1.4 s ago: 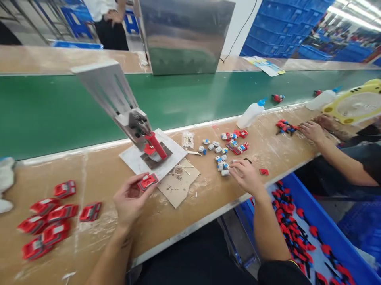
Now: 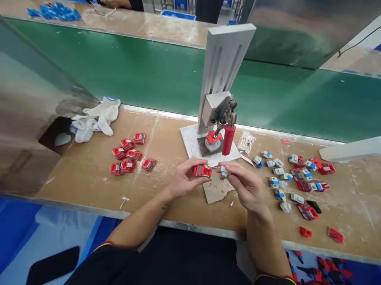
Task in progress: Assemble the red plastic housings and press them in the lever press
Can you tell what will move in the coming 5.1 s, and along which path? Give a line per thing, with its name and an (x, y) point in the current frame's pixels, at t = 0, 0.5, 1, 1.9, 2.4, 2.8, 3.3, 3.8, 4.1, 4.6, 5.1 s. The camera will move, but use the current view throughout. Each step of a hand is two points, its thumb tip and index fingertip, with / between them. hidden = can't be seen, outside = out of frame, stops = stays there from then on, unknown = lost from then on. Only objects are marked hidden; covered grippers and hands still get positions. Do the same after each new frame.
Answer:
red plastic housing: (202, 170) (204, 172) (207, 169) (205, 175) (198, 174) (202, 153) (200, 152) (201, 148) (200, 143) (202, 132) (199, 132)
grey, blue and yellow insert: (223, 172) (213, 176) (213, 179) (215, 184) (209, 182) (203, 161) (202, 159) (203, 156) (201, 151) (203, 142) (200, 140)
red housing with grey insert: (213, 140) (213, 140) (213, 140) (213, 140) (213, 140) (213, 140) (213, 140) (215, 137) (237, 138) (321, 115) (365, 205)
red-handled press lever: (229, 139) (229, 139) (229, 139) (229, 139) (229, 139) (229, 139) outside (274, 4) stops
left hand: (209, 180)/(207, 163) (210, 183)/(208, 168) (207, 176)/(204, 169) (208, 189)/(207, 176) (209, 188)/(201, 173) (196, 162)/(204, 153) (196, 158)/(199, 153) (197, 157)/(202, 150) (200, 155)/(204, 142) (204, 144)/(201, 129) (207, 144)/(200, 125)
right hand: (226, 176)/(220, 168) (208, 183)/(210, 176) (200, 188)/(216, 182) (212, 196)/(220, 180) (205, 191)/(211, 174) (238, 165)/(233, 158) unknown

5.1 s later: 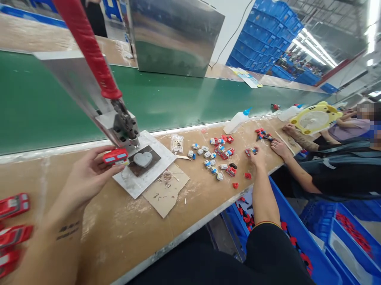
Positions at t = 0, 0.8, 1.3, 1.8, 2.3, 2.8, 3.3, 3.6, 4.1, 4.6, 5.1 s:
red plastic housing: (115, 156) (141, 152) stops
grey, blue and yellow insert: (121, 163) (148, 159) (147, 159) (148, 159) (148, 159) (145, 160) stops
red housing with grey insert: (251, 152) (213, 183) hidden hidden hidden hidden hidden hidden hidden hidden hidden
red plastic housing: (32, 242) (32, 242) (32, 242) (32, 242) (32, 242) (32, 242) (72, 220) (130, 185) (140, 193) stops
thin wooden glue stick: (177, 173) (177, 173) (177, 173) (177, 173) (177, 173) (177, 173) (174, 178) (170, 178) (154, 186) (156, 184) (153, 186)
red-handled press lever: (89, 46) (154, 112) (161, 150) (155, 147) (158, 148) (151, 151) stops
left hand: (132, 164)/(118, 148) (144, 158)/(140, 147) (145, 157)/(139, 147) (146, 157)/(139, 147) (145, 157)/(139, 148) (131, 173)/(115, 155) (82, 220)/(79, 211) (144, 186)/(139, 174) (156, 192)/(149, 185) stops
right hand: (251, 148)/(254, 146) (147, 115)/(155, 114) (144, 153)/(153, 145) (131, 144)/(153, 154) (144, 149)/(150, 153) (151, 155)/(150, 144) (174, 179)/(173, 181) (167, 177)/(168, 180) (157, 184)/(166, 185) (160, 181)/(166, 183) (157, 185)/(162, 186)

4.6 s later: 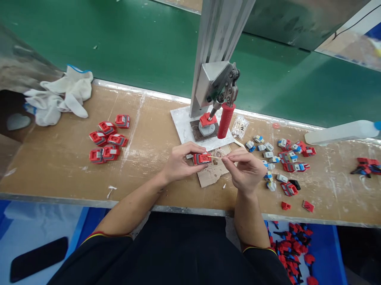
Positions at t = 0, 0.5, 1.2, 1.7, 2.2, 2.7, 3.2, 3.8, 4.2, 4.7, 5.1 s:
red plastic housing: (202, 158) (203, 159) (200, 155) (201, 156) (200, 156) (200, 156) (202, 159) (202, 157) (195, 145) (196, 150) (199, 155)
grey, blue and yellow insert: hidden hidden hidden hidden hidden hidden hidden hidden (290, 153) (265, 153) (240, 165)
thin wooden glue stick: (215, 157) (213, 157) (219, 155) (212, 160) (215, 159) (221, 157) (215, 158) (224, 155) stops
left hand: (209, 164)/(207, 155) (209, 165)/(207, 156) (204, 160)/(202, 151) (207, 161)/(206, 154) (205, 160)/(205, 154) (205, 159)/(205, 154) (209, 164)/(207, 158) (207, 162)/(205, 155) (196, 150)/(194, 139) (203, 156)/(200, 145) (205, 163)/(204, 148)
right hand: (222, 156)/(227, 162) (218, 158)/(223, 163) (219, 154)/(220, 159) (215, 159)/(222, 165) (221, 157)/(227, 163) (220, 154)/(222, 160) (220, 156)/(226, 162) (220, 155)/(223, 158) (271, 143)/(270, 142) (262, 156)/(270, 150) (234, 169)/(241, 167)

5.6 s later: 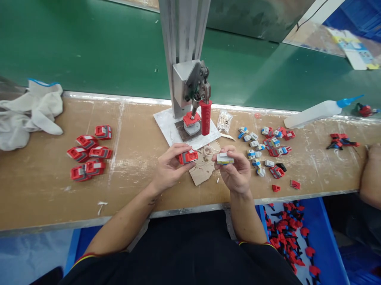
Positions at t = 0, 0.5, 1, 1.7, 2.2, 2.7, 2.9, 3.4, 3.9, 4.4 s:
red plastic housing: (192, 119) (192, 119) (192, 119) (192, 119) (192, 119) (192, 119) (192, 119) (192, 119) (195, 115) (273, 131)
grey, blue and yellow insert: (192, 127) (192, 127) (192, 127) (192, 127) (192, 127) (192, 127) (192, 127) (192, 127) (195, 125) (273, 142)
red plastic housing: (188, 158) (190, 157) (191, 161) (186, 164) (186, 157) (175, 140) (181, 134) (179, 134) (178, 130) (192, 123)
grey, blue and yellow insert: (224, 159) (218, 161) (202, 161) (197, 165) (197, 162) (177, 149) (182, 142) (181, 142) (179, 138) (188, 135)
red-handled press lever: (205, 118) (205, 118) (205, 118) (205, 118) (205, 118) (205, 118) (205, 119) outside outside outside
left hand: (195, 164)/(192, 149) (197, 166)/(191, 151) (198, 169)/(196, 152) (197, 172)/(198, 161) (197, 172)/(194, 140) (184, 156)/(185, 138) (186, 147)/(193, 127) (184, 146)/(189, 129) (183, 145)/(185, 128) (185, 141)/(185, 126)
right hand: (226, 167)/(226, 154) (218, 168)/(222, 157) (203, 166)/(197, 157) (198, 172)/(189, 160) (196, 165)/(198, 154) (231, 125)/(229, 122) (214, 124)/(205, 115) (276, 0)/outside (194, 119)/(191, 110) (271, 134)/(258, 114)

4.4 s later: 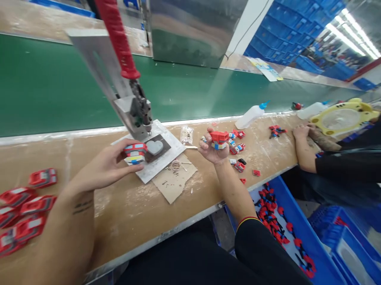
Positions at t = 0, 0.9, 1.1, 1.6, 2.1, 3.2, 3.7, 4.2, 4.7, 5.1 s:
red plastic housing: (219, 137) (262, 147) stops
grey, blue and yellow insert: (219, 146) (266, 145) stops
red plastic housing: (135, 149) (139, 142) (142, 142) (148, 139) (150, 141) stops
grey, blue and yellow insert: (135, 159) (142, 148) (145, 149) (155, 148) stops
red plastic housing: (43, 177) (43, 177) (43, 177) (43, 177) (43, 177) (43, 177) (80, 175) (120, 172) (150, 169) (160, 175)
thin wooden glue stick: (185, 163) (185, 163) (185, 163) (185, 163) (185, 163) (185, 163) (185, 163) (185, 167) (178, 164) (176, 169)
red-handled press lever: (118, 38) (118, 38) (118, 38) (129, 33) (174, 141) (167, 136) (160, 138) stops
left hand: (144, 164)/(144, 149) (151, 148)/(144, 138) (152, 150)/(143, 135) (156, 144)/(149, 133) (158, 145)/(151, 135) (156, 145)/(151, 135) (66, 161)/(59, 151) (128, 176)/(113, 155) (155, 174)/(148, 164) (166, 180)/(161, 172)
right hand: (217, 139)/(206, 126) (234, 124)/(238, 111) (191, 103)/(191, 86) (127, 54)/outside (171, 148)/(169, 142) (156, 138)/(157, 123) (206, 153)/(203, 143) (184, 167)/(184, 170) (179, 165)/(179, 168) (182, 166)/(188, 167)

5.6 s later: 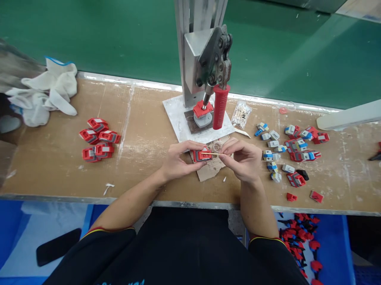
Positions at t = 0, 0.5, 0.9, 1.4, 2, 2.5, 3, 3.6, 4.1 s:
thin wooden glue stick: (211, 154) (212, 155) (216, 152) (223, 146) (214, 152) (214, 150) (221, 145) (214, 155) (209, 156)
right hand: (218, 155)/(223, 158) (217, 156)/(222, 160) (222, 153)/(226, 159) (221, 145)/(222, 149) (219, 151)/(227, 157) (220, 150)/(226, 156) (225, 144)/(228, 150) (221, 155)/(228, 161) (214, 154)/(220, 161)

